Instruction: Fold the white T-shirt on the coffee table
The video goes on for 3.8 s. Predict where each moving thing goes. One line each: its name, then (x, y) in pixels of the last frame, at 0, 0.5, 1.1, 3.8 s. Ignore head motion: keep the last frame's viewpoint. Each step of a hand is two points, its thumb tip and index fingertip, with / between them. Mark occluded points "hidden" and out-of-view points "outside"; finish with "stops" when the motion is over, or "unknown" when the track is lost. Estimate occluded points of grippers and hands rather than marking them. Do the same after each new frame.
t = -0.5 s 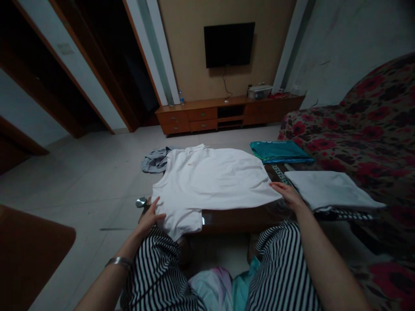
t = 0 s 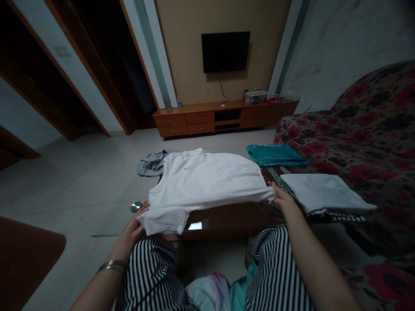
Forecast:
white T-shirt with small yellow logo: (204, 183) (205, 184) (205, 186) (176, 29)
left hand: (152, 210)/(153, 204) (161, 214)/(156, 207) (154, 223)/(153, 214) outside
right hand: (269, 181)/(270, 183) (271, 189)/(272, 186) (278, 193)/(278, 188) outside

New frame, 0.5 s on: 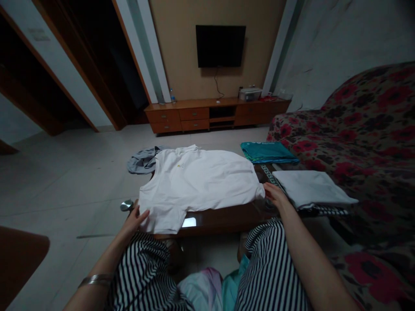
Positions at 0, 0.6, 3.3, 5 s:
white T-shirt with small yellow logo: (198, 181) (198, 184) (165, 14) (202, 192)
left hand: (153, 213)/(147, 206) (145, 222)/(143, 213) unknown
right hand: (263, 185)/(264, 183) (270, 189)/(269, 185) outside (274, 192)/(270, 192)

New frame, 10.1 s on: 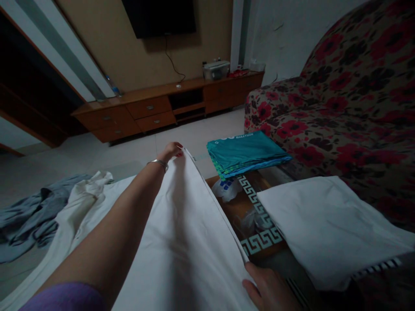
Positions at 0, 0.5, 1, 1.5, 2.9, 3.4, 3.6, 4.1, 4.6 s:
white T-shirt with small yellow logo: (162, 255) (156, 256) (152, 261) (156, 259) (121, 306) (140, 264) (145, 252) (150, 254) (148, 264)
left hand: (185, 152)/(185, 149) (208, 189)/(209, 193) (205, 191)/(207, 193) (211, 188)/(212, 188) unknown
right hand: (251, 282)/(245, 280) (250, 267)/(250, 269) (254, 267)/(254, 270) (259, 268)/(261, 271) (280, 301)/(273, 292) (202, 184)/(206, 183) (201, 182)/(206, 180) (195, 171)/(201, 170) (166, 169)/(170, 168)

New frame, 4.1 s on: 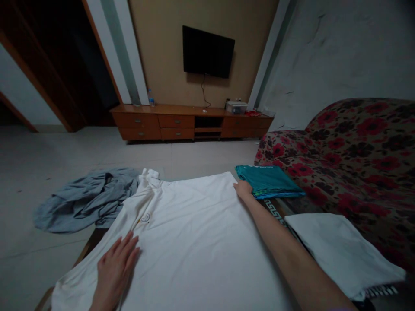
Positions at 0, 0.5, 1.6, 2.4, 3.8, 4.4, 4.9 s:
white T-shirt with small yellow logo: (191, 251) (191, 260) (164, 283) (166, 270) (168, 260) (168, 257) (168, 256)
left hand: (134, 249)/(137, 238) (130, 253)/(131, 241) (50, 295)/(57, 291) outside outside outside outside
right hand: (238, 185)/(240, 186) (215, 178)/(215, 178) (120, 190)/(118, 189) (165, 180)/(170, 178) (171, 172)/(174, 171) (156, 173)/(158, 172) (150, 169)/(149, 167)

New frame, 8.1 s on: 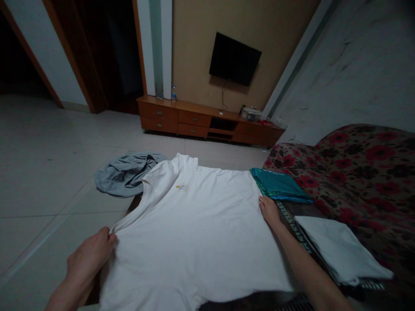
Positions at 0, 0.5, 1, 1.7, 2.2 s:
white T-shirt with small yellow logo: (198, 233) (205, 220) stops
left hand: (110, 233)/(108, 242) (190, 176)/(194, 172) (195, 170)/(189, 164) (197, 169)/(194, 163) (190, 190)/(188, 180)
right hand: (261, 202)/(257, 198) (257, 184)/(252, 180) (243, 173)/(244, 170) (239, 169)/(241, 166) (246, 187)/(245, 182)

